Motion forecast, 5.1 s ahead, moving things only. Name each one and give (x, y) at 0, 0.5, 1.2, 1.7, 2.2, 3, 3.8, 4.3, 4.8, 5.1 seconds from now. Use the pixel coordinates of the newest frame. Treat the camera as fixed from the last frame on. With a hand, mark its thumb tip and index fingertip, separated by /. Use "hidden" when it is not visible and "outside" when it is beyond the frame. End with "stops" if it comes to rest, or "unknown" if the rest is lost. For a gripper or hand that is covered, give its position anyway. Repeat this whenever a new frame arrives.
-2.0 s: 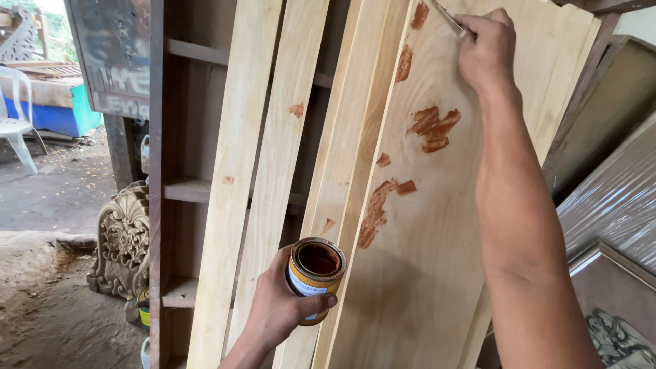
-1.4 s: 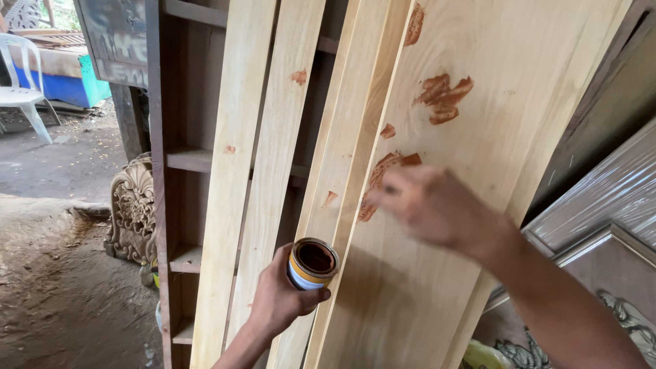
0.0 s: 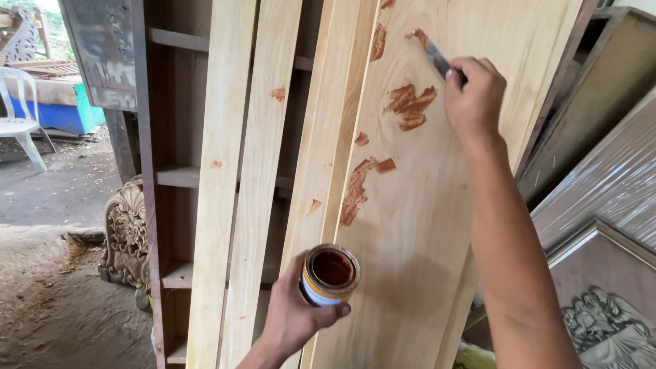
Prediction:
open yellow can of brown wood filler: (328, 278) (307, 290) (302, 284) (295, 288) (293, 289) (239, 357) outside outside outside outside
small knife with dark handle: (442, 63) (432, 21) (422, 17) (411, 27) (413, 10) (434, 253) outside outside outside outside
left hand: (346, 308)/(323, 253) (327, 316)/(303, 264) (318, 303)/(300, 257) (311, 306)/(293, 259) (310, 303)/(288, 261) outside/(225, 332) outside outside outside outside
right hand: (452, 72)/(452, 62) (445, 42)/(438, 19) (435, 39)/(431, 16) (424, 34)/(415, 22) (430, 17)/(420, 7) (448, 266)/(447, 258) outside outside outside outside

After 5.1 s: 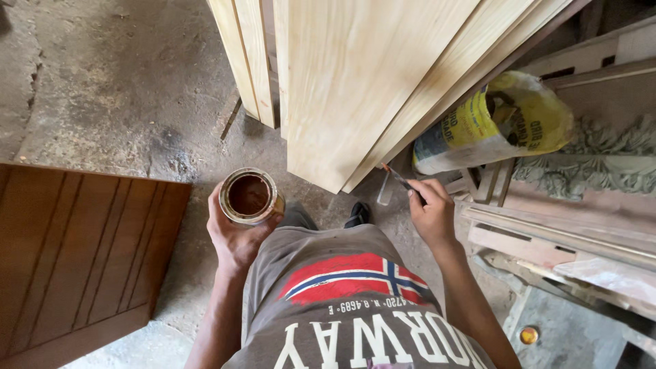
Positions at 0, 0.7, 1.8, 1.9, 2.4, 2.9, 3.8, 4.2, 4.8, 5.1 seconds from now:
open yellow can of brown wood filler: (251, 198) (282, 120) (285, 103) (285, 96) (293, 78) (282, 72) (297, 72) (301, 73) (303, 70) (298, 66)
small knife with dark handle: (401, 179) (455, 111) outside outside outside (465, 13) (447, 52) (455, 42) outside outside
left hand: (280, 216)/(234, 180) (301, 152)/(265, 97) (313, 127)/(262, 79) (314, 123)/(262, 74) (318, 106)/(273, 55) (308, 98)/(264, 47) (319, 97)/(281, 43) (323, 101)/(287, 49) (324, 100)/(286, 46) (321, 96)/(284, 41)
right hand: (412, 191)/(411, 181) (460, 130)/(468, 114) (498, 5)/outside (498, 6)/outside (499, 7)/outside (476, 40)/(471, 18) (462, 67)/(457, 47) (466, 67)/(460, 46) (501, 18)/outside outside

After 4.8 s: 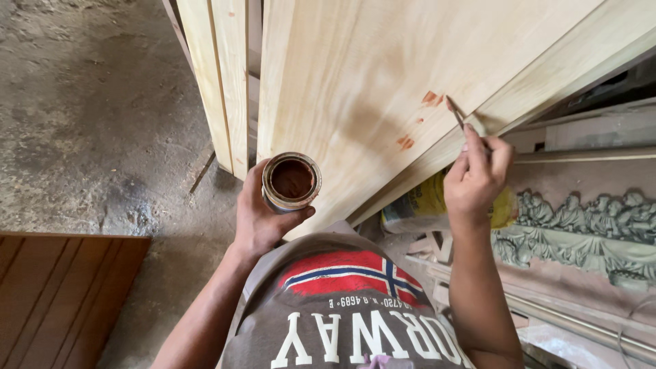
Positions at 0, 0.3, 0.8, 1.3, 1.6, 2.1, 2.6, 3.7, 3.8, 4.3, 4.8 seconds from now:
open yellow can of brown wood filler: (290, 182) (286, 181) (322, 174) (321, 182) (317, 179) (316, 177) (312, 174) (329, 168) (329, 167) (338, 157) (341, 149)
small knife with dark handle: (459, 118) (484, 96) outside outside outside outside outside outside outside outside outside
left hand: (309, 211)/(276, 160) (307, 211)/(275, 158) (342, 208)/(302, 142) (342, 217)/(305, 151) (337, 214)/(299, 149) (336, 213)/(300, 149) (332, 206)/(295, 145) (344, 202)/(318, 142) (345, 200)/(317, 140) (355, 192)/(326, 127) (358, 183)/(332, 114)
right hand: (461, 150)/(461, 129) (491, 128)/(493, 111) (631, 6)/outside outside outside outside outside outside outside outside unknown

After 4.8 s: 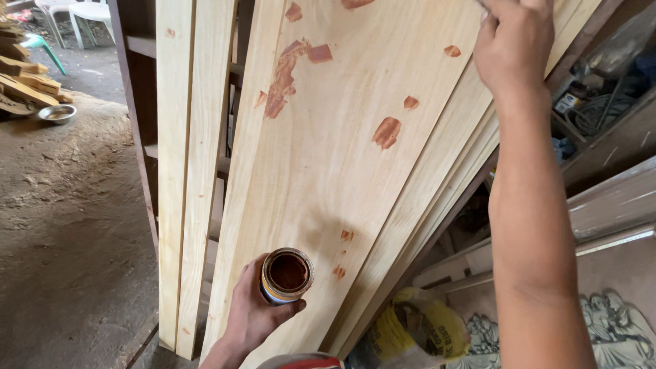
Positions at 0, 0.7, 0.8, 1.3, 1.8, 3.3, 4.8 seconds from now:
open yellow can of brown wood filler: (285, 277) (257, 283) (254, 279) (239, 290) (226, 293) (243, 287) (248, 302)
small knife with dark handle: (426, 83) (383, 106) (369, 141) (362, 149) (391, 119) (398, 115) (316, 267)
left hand: (301, 304)/(276, 251) (276, 307)/(244, 264) (273, 303)/(240, 261) (260, 312)/(226, 269) (248, 314)/(211, 273) (263, 310)/(232, 266) (260, 336)/(241, 282)
right hand: (491, 21)/(483, 3) (394, 119)/(386, 110) (384, 150)/(372, 141) (384, 151)/(368, 138) (396, 147)/(384, 132) (412, 140)/(403, 131) (339, 268)/(337, 260)

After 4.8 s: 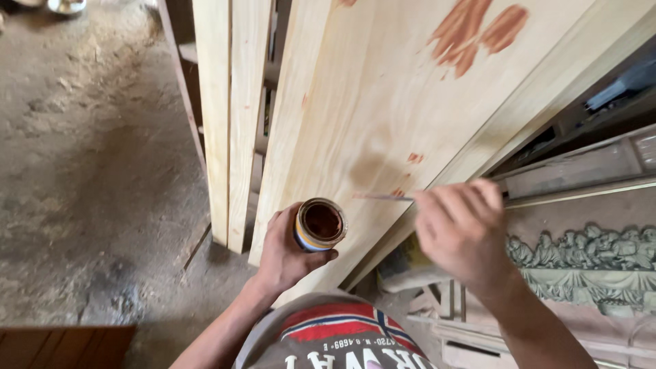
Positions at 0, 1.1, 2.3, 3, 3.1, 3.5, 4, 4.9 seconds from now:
open yellow can of brown wood filler: (319, 225) (336, 192) (332, 177) (392, 146) (389, 151) (324, 201) (291, 240) (304, 182)
small knife with dark handle: (395, 198) outside outside (425, 109) (416, 124) (382, 175) (352, 266) (400, 208)
left hand: (333, 256)/(310, 206) (355, 217)/(321, 171) (350, 208)/(317, 155) (409, 179)/(383, 121) (409, 185)/(382, 127) (327, 227)/(319, 177) (285, 267)/(298, 219) (306, 209)/(307, 163)
right hand: (420, 200)/(419, 193) outside (530, 14)/outside outside outside (407, 189)/(400, 175) (363, 282)/(369, 280) (396, 223)/(404, 215)

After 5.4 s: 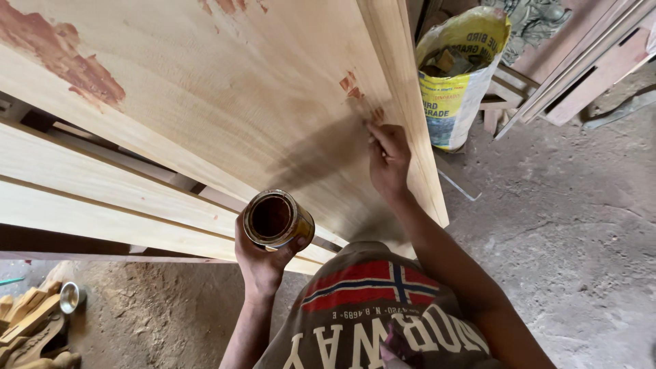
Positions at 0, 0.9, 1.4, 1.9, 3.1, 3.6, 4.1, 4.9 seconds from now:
open yellow can of brown wood filler: (278, 220) (284, 225) (274, 227) (272, 227) (296, 212) (248, 154) (153, 70) (160, 66)
small knife with dark handle: (366, 119) (331, 132) outside (344, 14) (310, 179) outside outside outside
left hand: (301, 236)/(263, 201) (310, 240)/(266, 207) (296, 244)/(257, 210) (293, 243)/(259, 207) (322, 233)/(280, 191) (280, 184)/(217, 129) (181, 93)/(114, 9) (184, 93)/(119, 9)
right hand: (372, 136)/(367, 118) (349, 139)/(336, 127) (320, 22)/outside (359, 64)/(353, 31) (328, 177)/(312, 166) (274, 6)/outside outside outside

